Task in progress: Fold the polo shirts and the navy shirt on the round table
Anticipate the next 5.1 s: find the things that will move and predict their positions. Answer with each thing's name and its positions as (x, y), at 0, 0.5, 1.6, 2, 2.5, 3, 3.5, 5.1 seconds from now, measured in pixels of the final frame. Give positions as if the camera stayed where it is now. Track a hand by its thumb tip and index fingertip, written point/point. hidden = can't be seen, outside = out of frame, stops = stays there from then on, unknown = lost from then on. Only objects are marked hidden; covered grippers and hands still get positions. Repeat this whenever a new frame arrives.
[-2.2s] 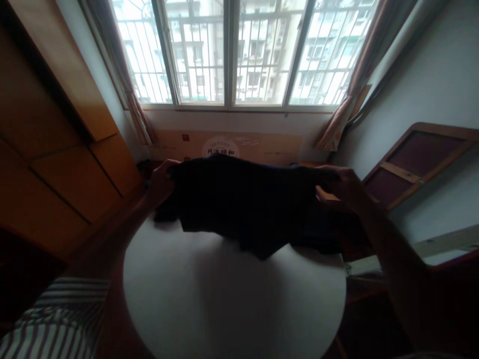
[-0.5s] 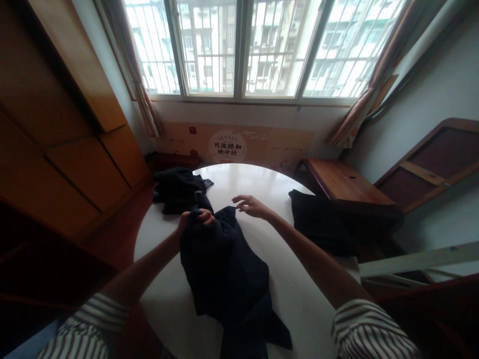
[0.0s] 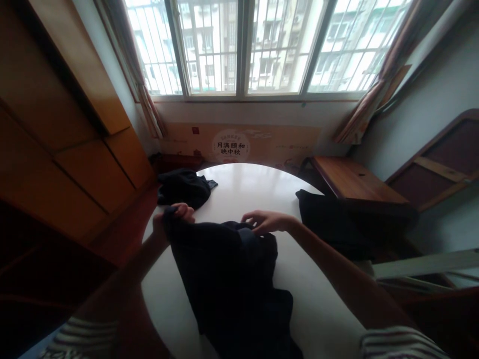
navy button-up shirt: (228, 279) (250, 230) (258, 255) (258, 253) (259, 251) (252, 238) (252, 238) (256, 248)
left hand: (176, 207)/(175, 218) (201, 164)/(205, 164) (170, 322)/(188, 305) (252, 197)/(255, 193) (255, 198)/(248, 188) unknown

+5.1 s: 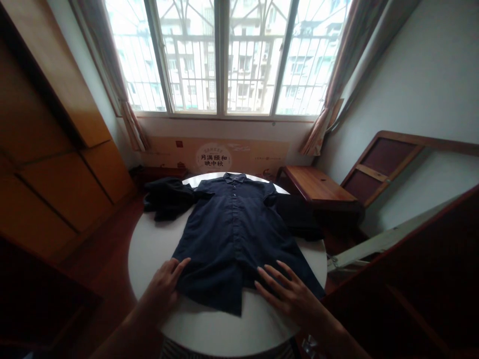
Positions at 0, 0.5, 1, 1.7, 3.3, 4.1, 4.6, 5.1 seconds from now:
left hand: (171, 286)/(193, 262) (204, 225)/(210, 222) unknown
right hand: (276, 289)/(257, 284) (238, 271)/(235, 267) unknown

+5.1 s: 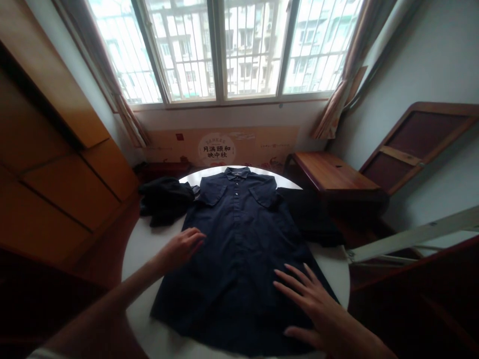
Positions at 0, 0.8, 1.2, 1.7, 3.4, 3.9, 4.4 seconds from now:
navy button-up shirt: (237, 244) (237, 250) (235, 257) (235, 257) (239, 243) (259, 262) (278, 267)
left hand: (200, 243)/(206, 240) (136, 310)/(167, 303) (120, 325)/(146, 320) (138, 283)/(153, 273) (206, 186)/(206, 186) unknown
right hand: (290, 332)/(273, 284) (349, 328)/(316, 308) (362, 347)/(324, 327) (313, 358)/(283, 342) unknown

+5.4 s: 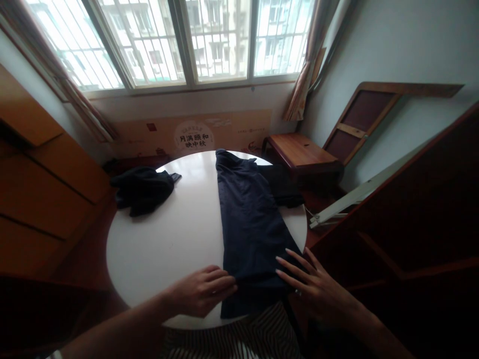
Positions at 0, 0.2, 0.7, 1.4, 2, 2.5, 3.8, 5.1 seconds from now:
navy button-up shirt: (253, 229) (253, 229) (242, 236) (228, 193) (227, 193) (227, 193) (222, 220) (218, 227)
left hand: (225, 294)/(236, 290) (221, 269)/(239, 271) (212, 279)/(224, 276) (197, 166)/(200, 168) (209, 175)/(218, 170) (200, 190)/(217, 190) (201, 183)/(199, 175) (185, 228)/(190, 229)
right hand: (298, 285)/(276, 272) (301, 277)/(279, 269) (293, 289)/(274, 284) (249, 154)/(246, 149) (224, 188)/(223, 175) (249, 215)/(235, 210) (233, 173)/(231, 170) (251, 212)/(241, 210)

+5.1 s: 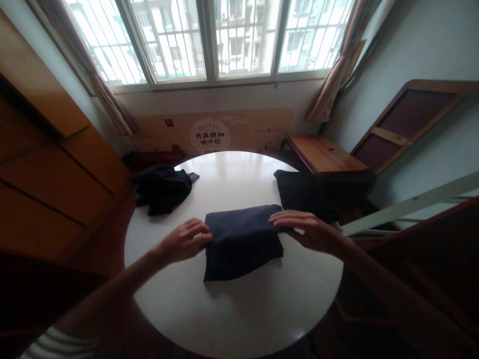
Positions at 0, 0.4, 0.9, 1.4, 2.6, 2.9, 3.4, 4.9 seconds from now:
navy button-up shirt: (242, 241) (246, 250) (251, 249) (248, 255) (311, 195) (306, 190) stops
black polo shirt: (162, 188) (162, 188) (162, 188) (162, 188) (162, 188) (162, 188) (162, 188) (251, 223)
left hand: (207, 238)/(212, 240) (225, 287)/(218, 280) (233, 273)/(244, 251) (220, 234)/(214, 230) (316, 174)/(323, 170) (331, 212)/(328, 194) (314, 266)/(323, 251) (226, 226)/(222, 207)
right hand: (283, 228)/(270, 225) (278, 265)/(262, 255) (258, 223)/(256, 209) (257, 227)/(257, 215) (342, 208)/(340, 206) (305, 184)/(303, 171) (270, 174)/(270, 170) (267, 201)/(262, 209)

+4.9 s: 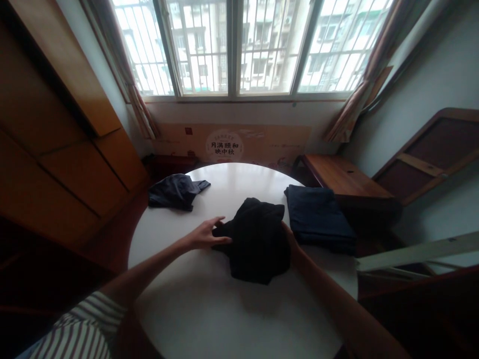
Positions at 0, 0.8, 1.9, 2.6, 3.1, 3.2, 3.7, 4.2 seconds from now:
black polo shirt: (256, 239) (222, 230) (227, 146) (232, 227) (233, 223) (231, 225) (220, 265) (230, 227)
left hand: (230, 239)/(229, 218) (170, 179)/(172, 181) (152, 134)/(147, 122) unknown
right hand: (275, 219)/(269, 226) (298, 210)/(302, 208) (301, 146)/(299, 143) (264, 220)/(263, 216) (255, 200)/(253, 197) (256, 214)/(256, 215) (210, 205)/(217, 202) (254, 177)/(265, 186)

